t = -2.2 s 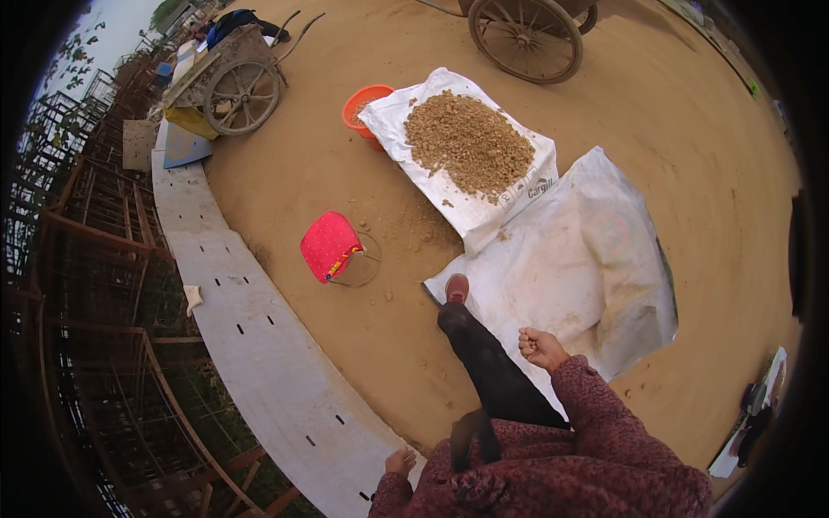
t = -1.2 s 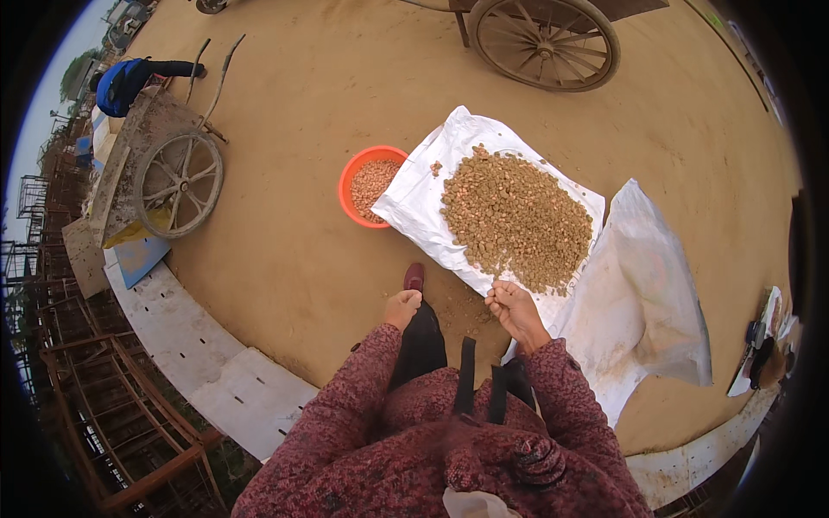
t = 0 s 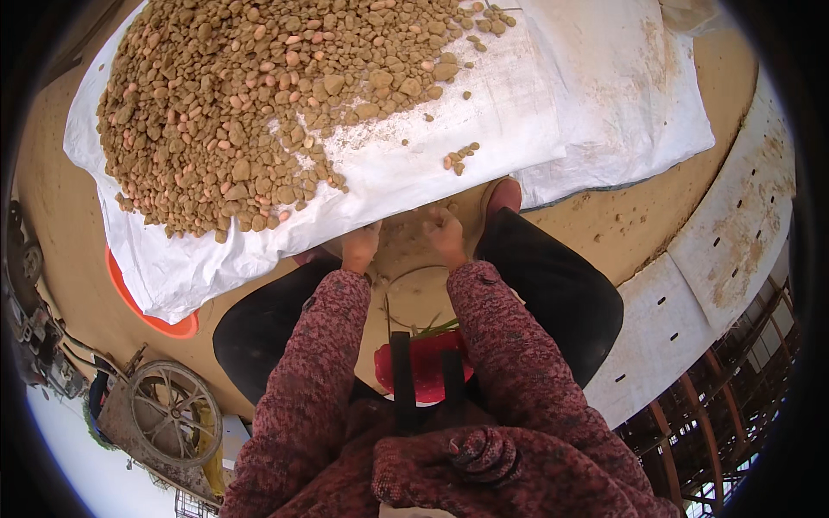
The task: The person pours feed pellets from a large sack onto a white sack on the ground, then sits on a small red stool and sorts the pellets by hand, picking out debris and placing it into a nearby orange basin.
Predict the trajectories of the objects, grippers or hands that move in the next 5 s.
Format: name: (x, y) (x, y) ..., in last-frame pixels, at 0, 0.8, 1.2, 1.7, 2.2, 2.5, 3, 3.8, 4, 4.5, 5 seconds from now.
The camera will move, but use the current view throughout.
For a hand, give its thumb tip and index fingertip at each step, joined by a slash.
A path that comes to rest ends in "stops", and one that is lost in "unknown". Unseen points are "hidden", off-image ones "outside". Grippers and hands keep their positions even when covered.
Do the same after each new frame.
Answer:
left hand: (377, 213)/(366, 205) (385, 191)/(381, 183) (375, 199)/(374, 193) (344, 176)/(338, 167) (340, 175)/(336, 169) (334, 184)/(330, 179) (337, 191)/(333, 189) (344, 188)/(339, 185) (346, 189)/(342, 186) (377, 194)/(378, 193) (445, 265)/(436, 278)
right hand: (425, 219)/(427, 210) (435, 217)/(440, 216) (424, 209)/(428, 206) (426, 207)/(425, 196) (430, 195)/(429, 193) (421, 178)/(420, 172) (429, 171)/(431, 160) (418, 164)/(420, 165) (407, 165)/(408, 158) (436, 174)/(434, 168) (466, 172)/(461, 171)

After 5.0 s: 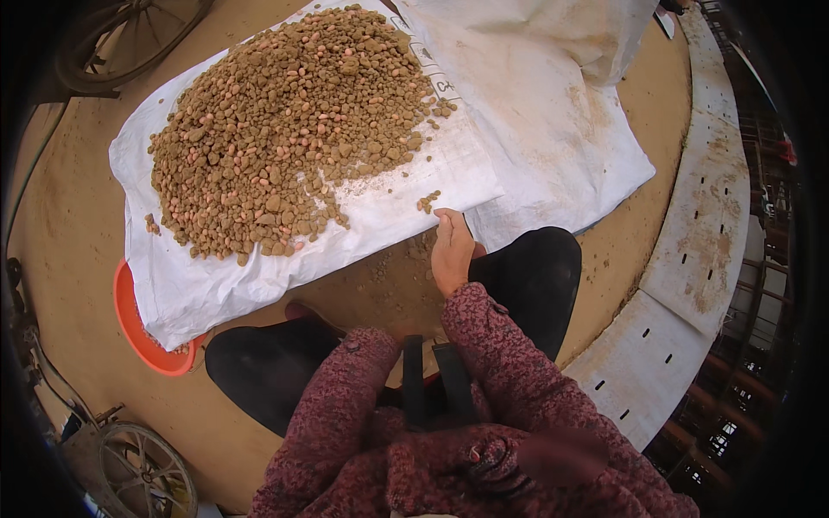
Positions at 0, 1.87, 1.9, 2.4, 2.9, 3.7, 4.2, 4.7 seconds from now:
left hand: (427, 319)/(420, 331) (433, 315)/(417, 327) (431, 312)/(415, 325) (321, 224)/(343, 243) (288, 244)/(301, 237) (171, 262)/(167, 259) (300, 241)/(295, 225) (298, 218)/(295, 219)
right hand: (434, 218)/(431, 221) (410, 154)/(416, 154) (409, 153)/(415, 154) (394, 134)/(392, 144) (328, 202)/(317, 215) (303, 220)/(299, 215) (337, 193)/(336, 185) (324, 187)/(329, 179)

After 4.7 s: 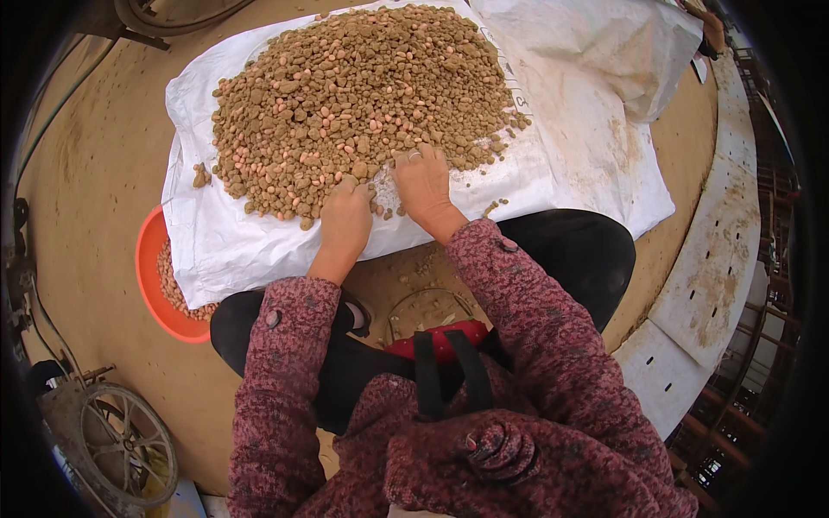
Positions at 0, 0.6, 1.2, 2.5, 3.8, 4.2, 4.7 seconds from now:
left hand: (371, 195)/(367, 195) (386, 170)/(397, 154) (369, 173)/(366, 167) (395, 131)/(396, 129) (392, 154)/(380, 150) (377, 167)/(371, 155) (373, 148)/(370, 152)
right hand: (398, 170)/(405, 163) (431, 171)/(430, 165) (429, 140)/(430, 136) (435, 110)/(433, 107) (415, 142)/(416, 142) (414, 141)/(414, 143) (401, 131)/(402, 134)

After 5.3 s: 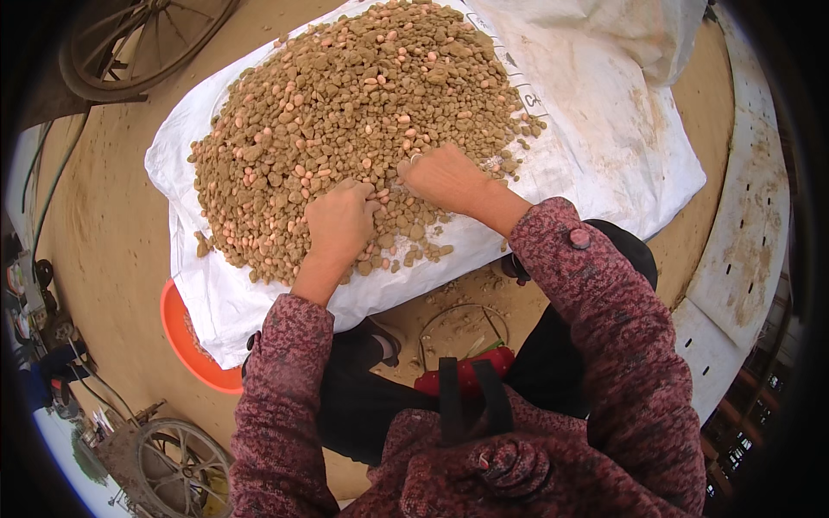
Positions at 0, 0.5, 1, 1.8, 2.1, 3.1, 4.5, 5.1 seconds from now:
left hand: (373, 203)/(366, 200) (363, 181)/(364, 187) (376, 219)/(370, 215) (370, 201)/(369, 206) (375, 191)/(374, 194) (349, 172)/(354, 189) (357, 189)/(358, 199) (367, 212)/(368, 206)
right hand: (412, 181)/(413, 177) (408, 188)/(409, 181) (385, 204)/(393, 193) (413, 186)/(408, 180) (404, 169)/(406, 169) (412, 199)/(414, 190) (385, 177)/(389, 175) (381, 185)/(378, 186)

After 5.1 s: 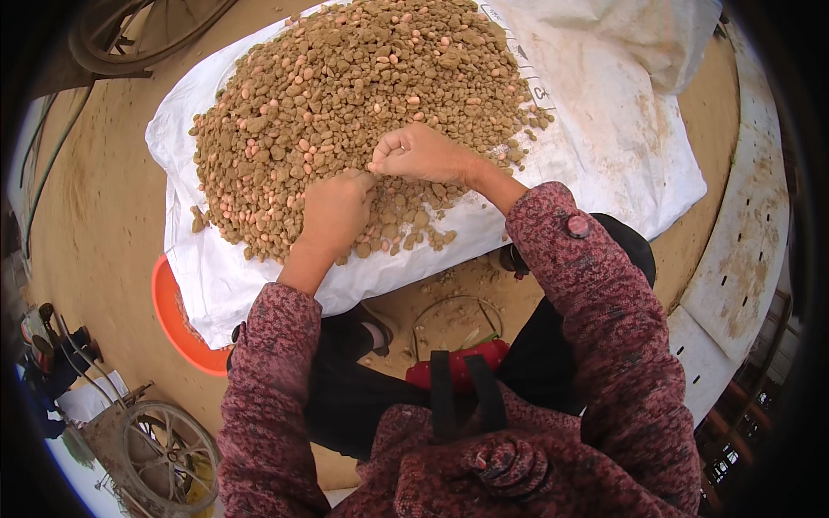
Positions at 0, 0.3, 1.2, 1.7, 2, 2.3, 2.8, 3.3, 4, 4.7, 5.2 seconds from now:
handful of pink pellets: hidden (328, 191) (312, 188) (302, 187) hidden hidden hidden hidden hidden hidden (166, 335)
handful of pink pellets: hidden hidden hidden hidden hidden (396, 165) (402, 167) (408, 169) hidden hidden (255, 279)
left hand: (369, 193)/(370, 187) (343, 157)/(345, 165) (349, 193)/(343, 189) (290, 150)/(292, 175) (348, 181)/(341, 190) (353, 203)/(349, 198) (329, 208)/(328, 207) (358, 217)/(351, 213) (311, 212)/(302, 212) (350, 226)/(331, 206) (146, 320)/(163, 305)
right hand: (385, 165)/(382, 166) (393, 184)/(397, 184) (370, 181)/(368, 174) (363, 172)/(359, 169) (364, 182)/(364, 173) (365, 160)/(364, 163) (375, 178)/(377, 180) (374, 160)/(379, 178) (383, 215)/(381, 208) (380, 224)/(384, 219) (229, 258)/(233, 276)

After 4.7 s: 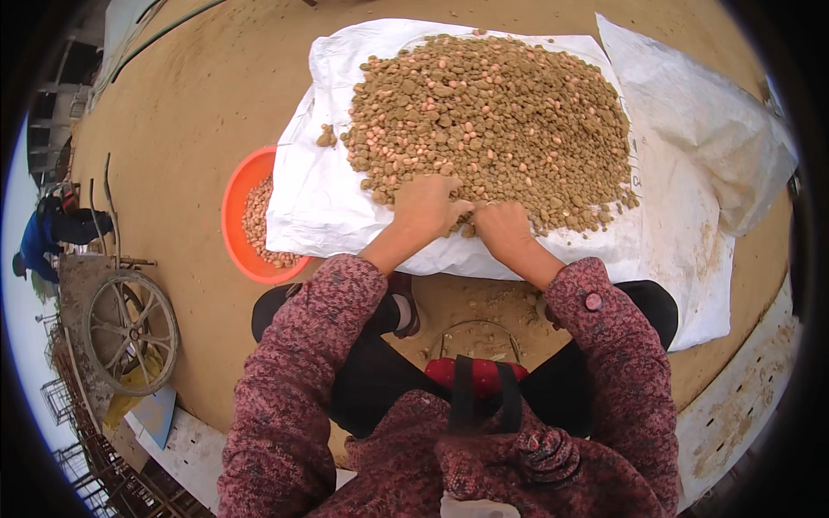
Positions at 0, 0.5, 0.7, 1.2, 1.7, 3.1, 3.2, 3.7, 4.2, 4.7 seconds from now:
handful of pink pellets: hidden (245, 205) (241, 227) hidden hidden hidden hidden hidden hidden hidden
handful of pink pellets: hidden (379, 200) (261, 243) hidden hidden hidden hidden hidden hidden hidden
left hand: (469, 206)/(458, 184) (227, 185)/(252, 182) (198, 216)/(229, 225) (426, 196)/(417, 194) (480, 241)/(484, 234) (442, 210)/(441, 208) (442, 211)/(441, 208) (434, 199)/(431, 195) (468, 224)/(464, 216) (470, 202)/(471, 202)
right hand: (481, 222)/(485, 221) (365, 172)/(356, 189) (271, 180)/(272, 200) (542, 243)/(538, 237) (496, 245)/(495, 240) (469, 230)/(468, 227) (467, 231)/(466, 228) (480, 216)/(475, 214) (486, 226)/(486, 224) (486, 215)/(486, 219)

